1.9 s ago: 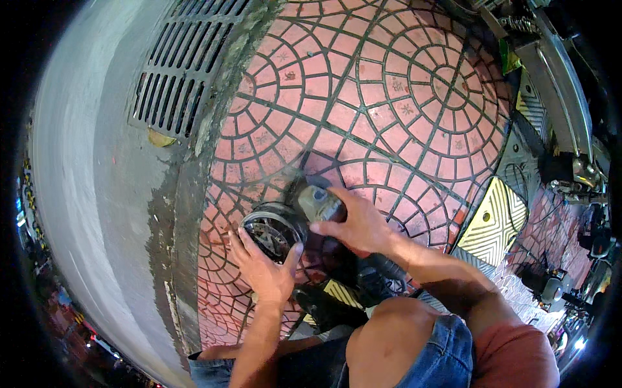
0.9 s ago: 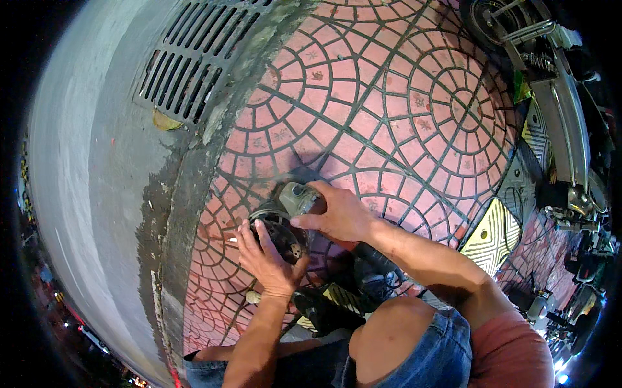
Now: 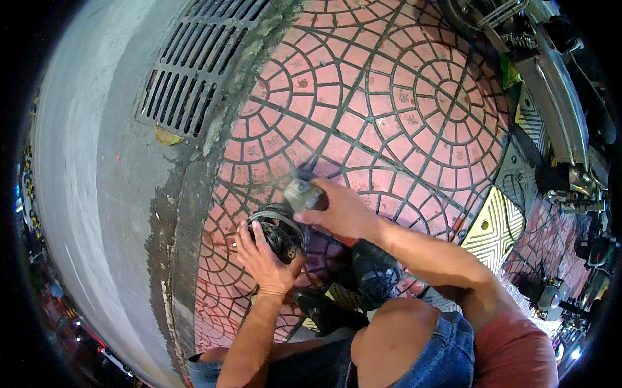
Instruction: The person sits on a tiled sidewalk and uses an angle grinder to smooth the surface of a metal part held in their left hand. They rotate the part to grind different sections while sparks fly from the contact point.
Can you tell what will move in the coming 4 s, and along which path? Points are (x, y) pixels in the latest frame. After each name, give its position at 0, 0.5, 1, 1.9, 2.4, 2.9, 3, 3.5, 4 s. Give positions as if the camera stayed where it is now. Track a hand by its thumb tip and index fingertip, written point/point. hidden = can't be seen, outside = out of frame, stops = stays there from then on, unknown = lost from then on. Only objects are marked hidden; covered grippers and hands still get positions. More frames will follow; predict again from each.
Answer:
red and black angle grinder: (335, 225) (339, 224) (305, 201) (356, 243) (344, 243) (337, 232) (334, 229) (311, 203) (337, 208)
left hand: (299, 250)/(254, 222) (301, 250)/(261, 217) (303, 254)/(264, 219) (291, 231)/(241, 215) (291, 233)/(244, 214) (294, 234)/(249, 215) (295, 234)/(249, 215) (300, 238)/(250, 215) (278, 226)/(233, 228)
right hand: (299, 219)/(312, 188) (302, 217)/(314, 189) (265, 210)/(265, 186) (321, 230)/(338, 201) (306, 234)/(322, 202) (299, 226)/(314, 195) (295, 223)/(310, 193) (269, 214)/(280, 194) (294, 198)/(303, 186)

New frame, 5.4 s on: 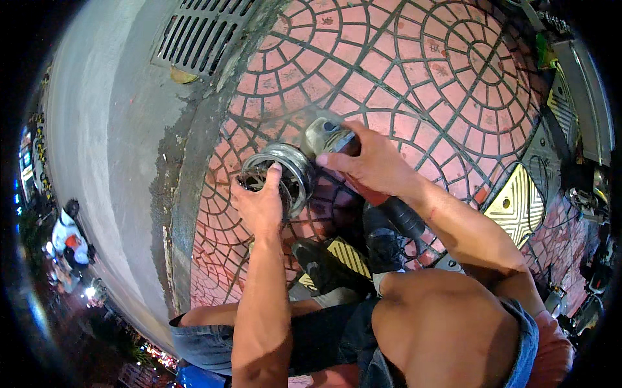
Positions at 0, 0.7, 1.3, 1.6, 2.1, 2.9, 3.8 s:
silver metal wheel rim: (278, 178) (291, 177) (287, 175) (288, 175) (289, 183) (286, 174) (298, 175)
red and black angle grinder: (362, 178) (362, 175) (359, 192) (354, 183) (335, 167) (361, 188) (304, 137)
left hand: (277, 168)/(238, 175) (300, 195)/(258, 154) (298, 182)/(255, 156) (303, 188)/(263, 157) (307, 200)/(272, 159) (298, 182)/(255, 153) (309, 184)/(267, 152)
right hand: (322, 160)/(337, 135) (319, 155)/(338, 129) (316, 174)/(336, 147) (309, 169)/(330, 142) (288, 159)/(303, 140) (321, 171)/(341, 147) (259, 146)/(274, 128)

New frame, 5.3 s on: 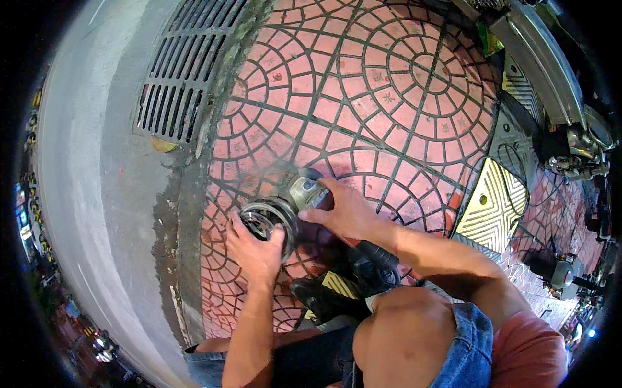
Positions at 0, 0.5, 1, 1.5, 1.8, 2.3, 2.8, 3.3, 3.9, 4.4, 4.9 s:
red and black angle grinder: (340, 226) (334, 225) (321, 209) (270, 196) (323, 210) (334, 225) (326, 219) (292, 197) (347, 221) (336, 231) (316, 208)
left hand: (275, 228)/(232, 213) (284, 231)/(238, 213) (286, 235)/(240, 215) (285, 232)/(239, 213) (262, 220)/(225, 224) (277, 220)/(230, 216) (285, 232)/(241, 215) (296, 245)/(254, 214) (290, 238)/(240, 216) (291, 242)/(245, 213) (294, 245)/(251, 216)
right hand: (304, 215)/(320, 185) (299, 217)/(315, 186) (280, 208)/(293, 180) (238, 206)/(250, 187) (281, 203)/(295, 175) (293, 216)/(310, 186) (283, 209)/(297, 186) (253, 205)/(266, 191) (310, 213)/(324, 180) (299, 224)/(314, 194) (271, 207)/(284, 186)

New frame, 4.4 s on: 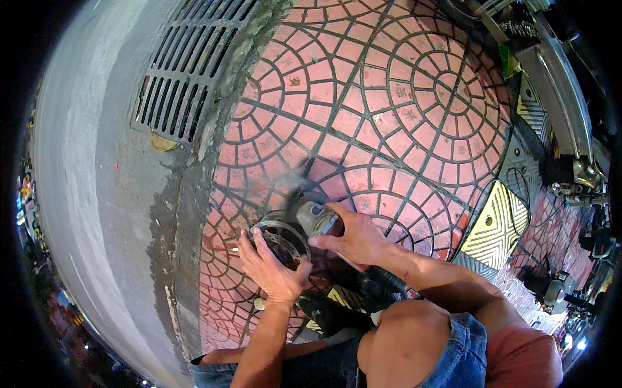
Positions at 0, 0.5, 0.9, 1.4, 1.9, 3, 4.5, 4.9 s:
silver metal wheel rim: (282, 242) (284, 247) (276, 239) (282, 240) (286, 241) (292, 245) (291, 251) (290, 244)
red and black angle grinder: (348, 250) (328, 225) (343, 233) (346, 237) (325, 215) (356, 242) (340, 241) (358, 245)
left hand: (298, 257)/(253, 227) (302, 259)/(259, 230) (292, 251)/(243, 230) (301, 254)/(255, 226) (301, 256)/(259, 226) (318, 280)/(298, 241) (314, 273)/(284, 233) (313, 265)/(267, 229)
right hand: (312, 243)/(326, 210) (282, 224)/(294, 199) (303, 228)/(318, 196) (309, 232)/(322, 201) (282, 217)/(293, 190) (320, 237)/(331, 203) (304, 235)/(316, 199) (324, 237)/(338, 202)

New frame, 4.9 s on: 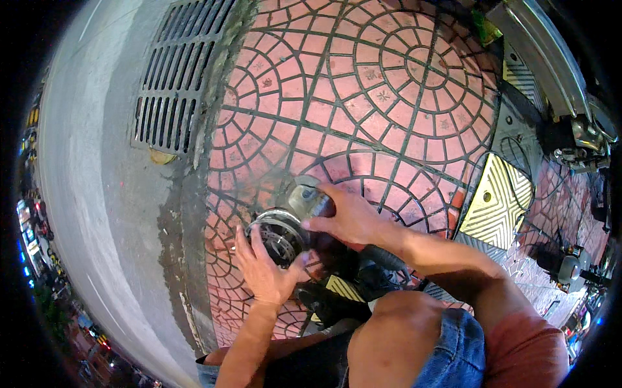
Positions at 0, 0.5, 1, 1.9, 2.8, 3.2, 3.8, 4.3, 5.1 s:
silver metal wheel rim: (278, 238) (276, 238) (279, 241) (263, 238) (212, 176) (235, 209) (235, 243) (241, 245) (241, 237)
red and black angle grinder: (342, 233) (342, 243) (322, 224) (341, 225) (442, 159) (361, 309) (293, 276) (296, 280) (286, 279)
white cigarette: (232, 249) (231, 248) (231, 247) hidden hidden hidden hidden hidden (220, 281)
left hand: (303, 256)/(254, 225) (298, 253)/(250, 229) (303, 261)/(261, 227) (266, 261)/(230, 220) (157, 211)/(217, 160) (191, 234)/(257, 193) (208, 267)/(236, 228) (215, 263)/(245, 230) (248, 248)/(226, 247)
right hand: (304, 227)/(319, 192) (304, 236)/(316, 203) (279, 224)/(289, 193) (303, 216)/(315, 187) (244, 87)/outside (331, 287)/(352, 233) (249, 248)/(264, 228) (249, 257)/(268, 229) (238, 263)/(255, 224)

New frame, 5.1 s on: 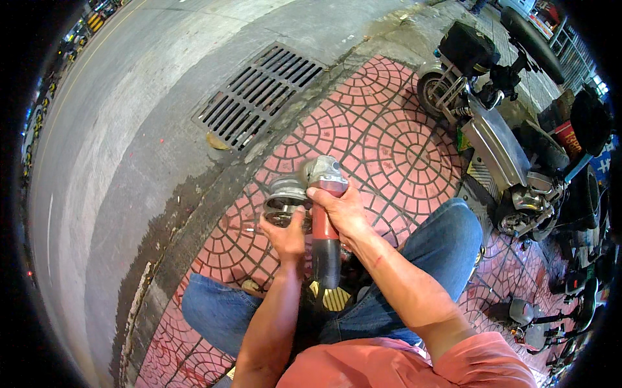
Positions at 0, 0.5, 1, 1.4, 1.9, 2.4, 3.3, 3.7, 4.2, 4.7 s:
red and black angle grinder: (325, 220) (336, 222) (330, 222) (341, 221) (335, 221) (338, 220) (345, 222) (342, 221) (341, 226) (343, 218)
left hand: (293, 209)/(269, 208) (274, 198)/(296, 191) (288, 203)/(266, 208) (277, 200)/(292, 195) (285, 201)/(271, 203) (277, 201)/(286, 199) (300, 204)/(259, 197) (311, 213)/(270, 191) (292, 201)/(253, 199) (303, 208)/(259, 190)
right hand: (309, 192)/(322, 183) (320, 197)/(339, 182) (312, 196)/(328, 181) (326, 194)/(341, 181) (319, 194)/(336, 182) (322, 193)/(336, 181) (326, 198)/(341, 186) (323, 195)/(336, 182) (323, 199)/(331, 194) (322, 195)/(337, 180)

